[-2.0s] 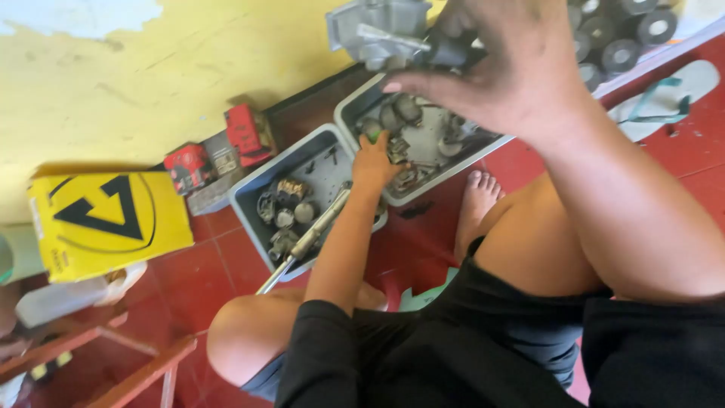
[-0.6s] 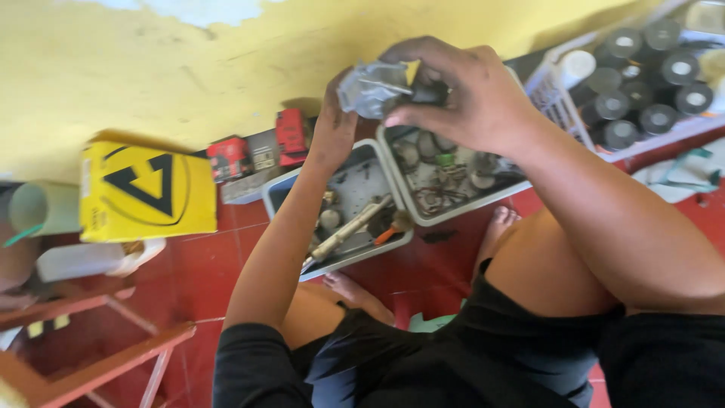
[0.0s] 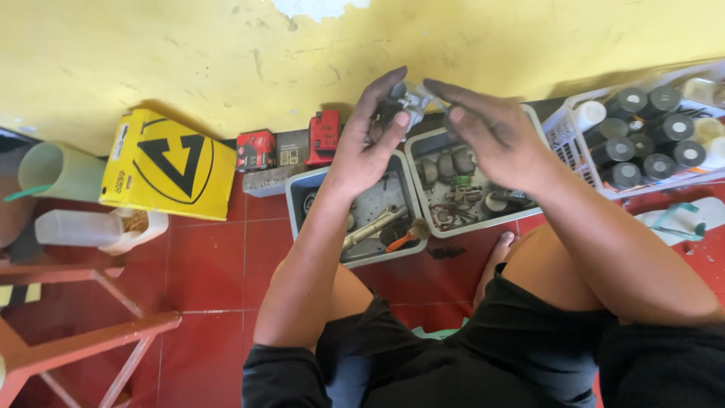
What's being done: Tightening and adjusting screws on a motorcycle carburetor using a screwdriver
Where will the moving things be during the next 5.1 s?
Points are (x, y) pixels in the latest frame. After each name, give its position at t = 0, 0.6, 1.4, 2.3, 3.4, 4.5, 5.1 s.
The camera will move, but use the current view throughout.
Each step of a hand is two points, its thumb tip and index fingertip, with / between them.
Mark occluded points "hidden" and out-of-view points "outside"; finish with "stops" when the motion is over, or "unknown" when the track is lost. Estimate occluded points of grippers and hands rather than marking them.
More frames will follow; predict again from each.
silver metal carburetor float bowl: (403, 109) (400, 110) (405, 108) (404, 112) (406, 116) (411, 122) (407, 125)
black-handled screwdriver: (451, 111) (442, 132) (442, 139) (443, 146) (440, 154) (446, 164) (447, 168)
left hand: (407, 117)/(401, 73) (393, 122)/(392, 99) (396, 126)/(393, 110) (407, 132)/(390, 117) (409, 142)/(390, 131) (412, 140)/(399, 129) (414, 149)/(402, 137)
right hand: (456, 111)/(429, 82) (438, 131)/(426, 124) (437, 141)/(427, 135) (429, 146)/(426, 129) (433, 151)/(428, 146) (449, 137)/(423, 166) (439, 173)/(428, 165)

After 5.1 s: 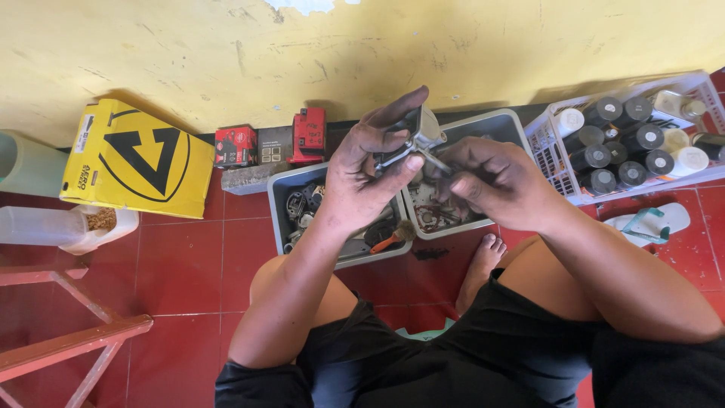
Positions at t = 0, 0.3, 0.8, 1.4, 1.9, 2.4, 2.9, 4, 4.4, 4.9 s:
silver metal carburetor float bowl: (419, 131) (415, 129) (408, 121) (405, 130) (413, 126) (414, 128) (415, 126) (415, 128) (417, 131) (420, 134)
black-handled screwdriver: (457, 176) (459, 163) (462, 154) (456, 161) (451, 174) (448, 174) (456, 167) (460, 173) (465, 179) (476, 161)
left hand: (425, 157)/(414, 144) (421, 155)/(406, 126) (417, 142)/(397, 105) (408, 142)/(395, 146) (425, 146)/(399, 160) (426, 145)/(398, 161) (427, 153)/(395, 166) (425, 160)/(391, 168) (431, 162)/(396, 173) (430, 165)/(400, 174)
right hand: (448, 181)/(436, 171) (440, 180)/(453, 154) (452, 163)/(456, 150) (439, 159)/(444, 150) (449, 169)/(427, 191) (442, 169)/(427, 194) (439, 183)/(437, 161) (445, 189)/(468, 171) (475, 172)/(447, 190) (463, 163)/(485, 158)

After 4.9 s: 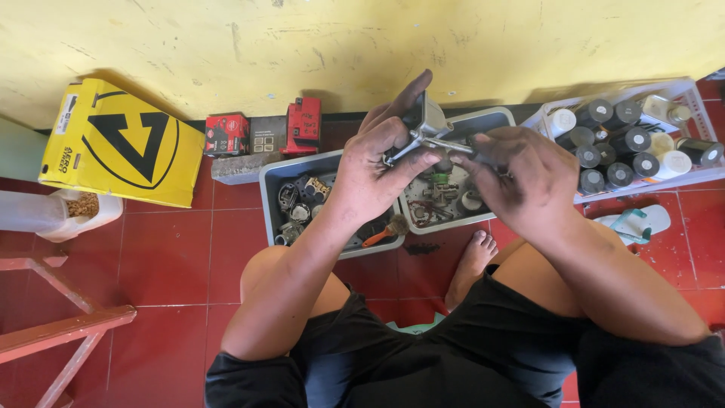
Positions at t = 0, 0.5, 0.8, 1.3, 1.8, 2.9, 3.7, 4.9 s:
black-handled screwdriver: (479, 153) (467, 159) (462, 167) (469, 159) (468, 155) (482, 150) (480, 147) (480, 139)
left hand: (435, 155)/(403, 163) (431, 149)/(391, 156) (433, 153)/(394, 159) (432, 152)/(392, 158) (435, 151)/(413, 134) (450, 151)/(459, 122) (445, 164)/(448, 111) (434, 148)/(418, 92)
right hand: (466, 154)/(489, 150) (442, 164)/(472, 149) (461, 162)/(442, 189) (443, 171)/(465, 151) (440, 167)/(469, 143) (460, 161)/(452, 164) (451, 154)/(456, 150) (483, 150)/(480, 129)

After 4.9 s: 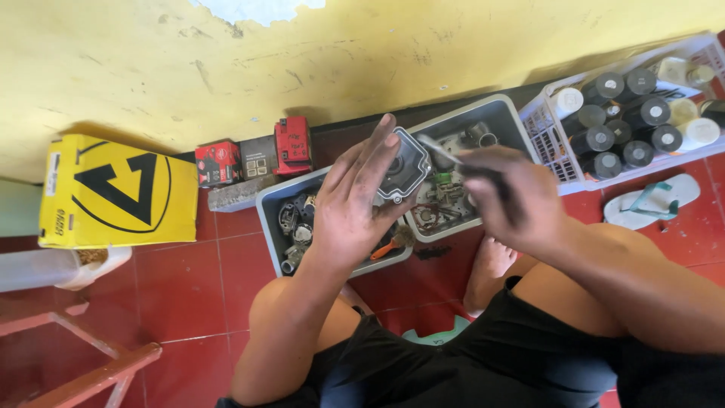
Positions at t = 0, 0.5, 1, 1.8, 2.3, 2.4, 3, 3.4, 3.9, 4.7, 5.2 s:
silver metal carburetor float bowl: (401, 165) (389, 162) (377, 161) (404, 164) (398, 160) (398, 160) (399, 162) (403, 162) stops
black-handled screwdriver: (470, 170) (480, 168) (468, 174) (456, 184) (455, 184) (455, 184) (455, 187) (454, 190) (451, 196) (456, 194) (462, 192)
left hand: (421, 181)/(390, 141) (416, 177)/(381, 135) (397, 193)/(348, 124) (399, 183)/(401, 155) (391, 179)/(393, 149) (390, 179)/(393, 150) (394, 181)/(396, 150) (399, 183)/(402, 152) (401, 185)/(406, 155) (411, 188)/(395, 147) (410, 187)/(393, 161)
right hand: (474, 184)/(469, 158) (488, 184)/(483, 154) (454, 189)/(460, 165) (442, 200)/(448, 170) (440, 199)/(449, 172) (439, 200)/(448, 173) (441, 194)/(444, 172) (467, 184)/(440, 192) (463, 186)/(430, 201) (455, 205)/(455, 197) (452, 199)/(468, 182)

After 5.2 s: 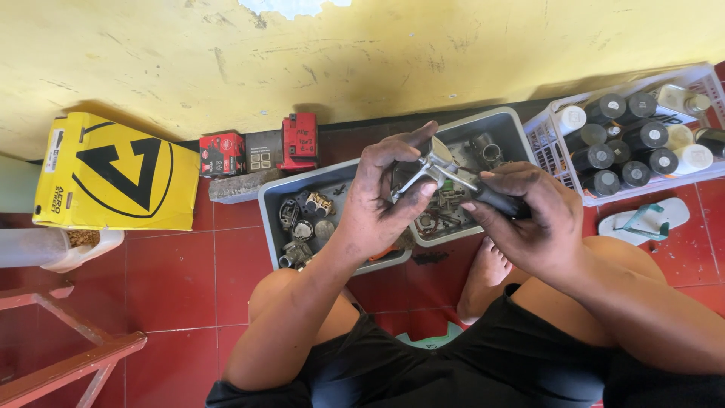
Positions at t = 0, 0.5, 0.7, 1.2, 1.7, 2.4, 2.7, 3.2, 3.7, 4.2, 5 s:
left hand: (432, 185)/(417, 158) (434, 187)/(423, 162) (434, 185)/(424, 162) (435, 188)/(420, 158) (431, 184)/(419, 153) (436, 187)/(418, 148) (433, 185)/(418, 156) (436, 185)/(421, 152) (436, 187)/(419, 151) (439, 192)/(431, 166) (438, 187)/(424, 155)
right hand: (471, 200)/(488, 183) (494, 186)/(471, 204) (479, 198)/(472, 199) (472, 203)/(479, 189) (470, 200)/(469, 189) (476, 199)/(482, 181) (480, 194)/(467, 191) (479, 192)/(468, 186) (476, 199)/(469, 184) (471, 207)/(462, 220) (507, 178)/(466, 202)

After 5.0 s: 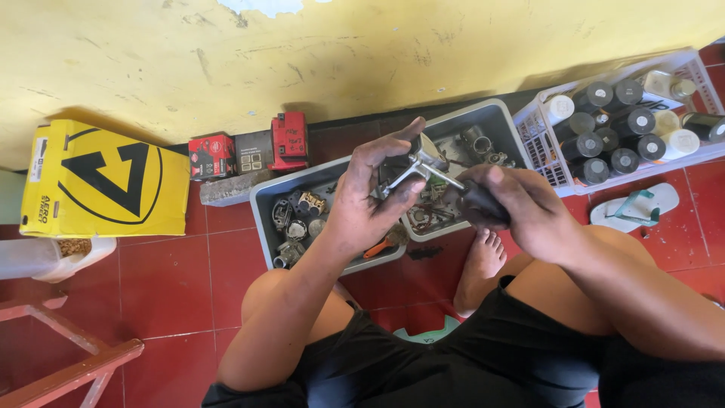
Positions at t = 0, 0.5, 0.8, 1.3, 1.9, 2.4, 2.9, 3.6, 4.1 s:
left hand: (424, 182)/(409, 151) (430, 185)/(417, 149) (435, 184)/(419, 142) (431, 180)/(418, 142) (428, 176)/(418, 138) (430, 179)/(418, 138) (422, 176)/(413, 151) stops
right hand: (493, 171)/(454, 196) (458, 190)/(474, 177) (476, 174)/(479, 234) (456, 192)/(476, 174) (465, 187)/(459, 208) (457, 194)/(474, 179) (465, 181)/(454, 193) (465, 176)/(451, 201) (467, 186)/(433, 201)

